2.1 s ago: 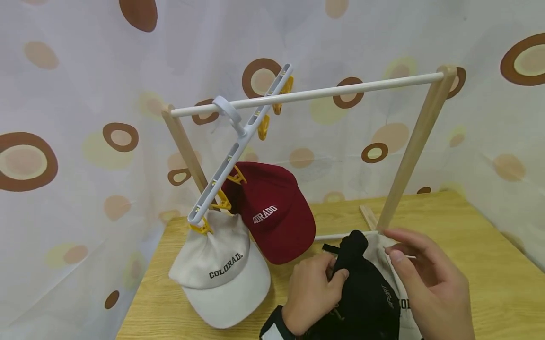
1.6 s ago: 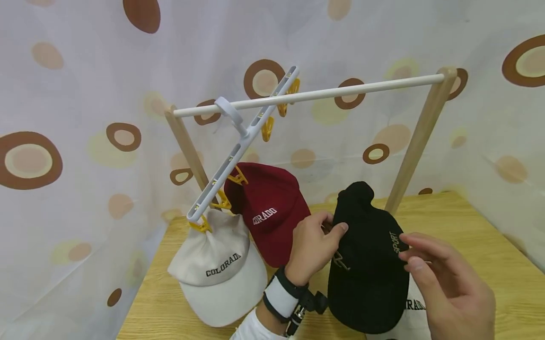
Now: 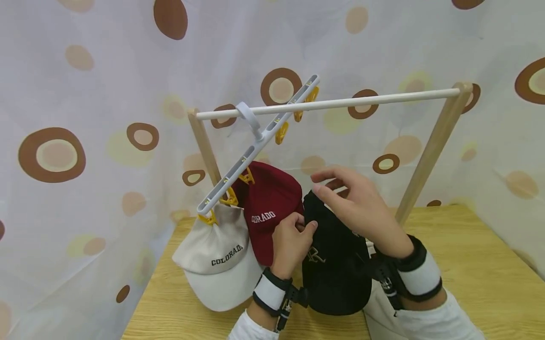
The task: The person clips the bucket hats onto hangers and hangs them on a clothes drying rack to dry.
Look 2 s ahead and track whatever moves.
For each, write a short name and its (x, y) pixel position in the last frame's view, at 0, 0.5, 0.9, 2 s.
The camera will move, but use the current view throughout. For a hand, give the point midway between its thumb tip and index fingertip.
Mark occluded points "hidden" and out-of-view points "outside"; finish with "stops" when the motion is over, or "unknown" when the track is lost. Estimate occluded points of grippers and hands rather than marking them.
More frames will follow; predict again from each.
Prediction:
right hand: (318, 183) (303, 168) (299, 148) (286, 135)

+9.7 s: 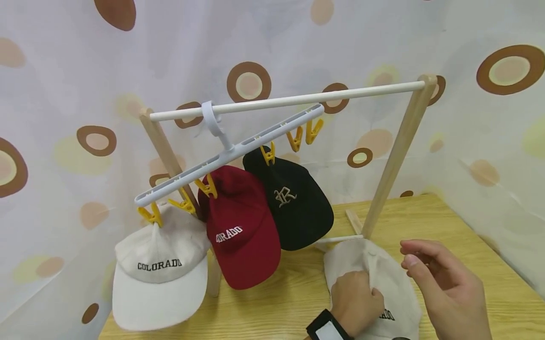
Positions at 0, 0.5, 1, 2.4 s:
beige Colorado baseball cap: (377, 288) (376, 283) (362, 281) (370, 270)
left hand: (374, 288) (366, 276) (347, 273) (355, 261)
right hand: (405, 250) (389, 249) (355, 210) (314, 128)

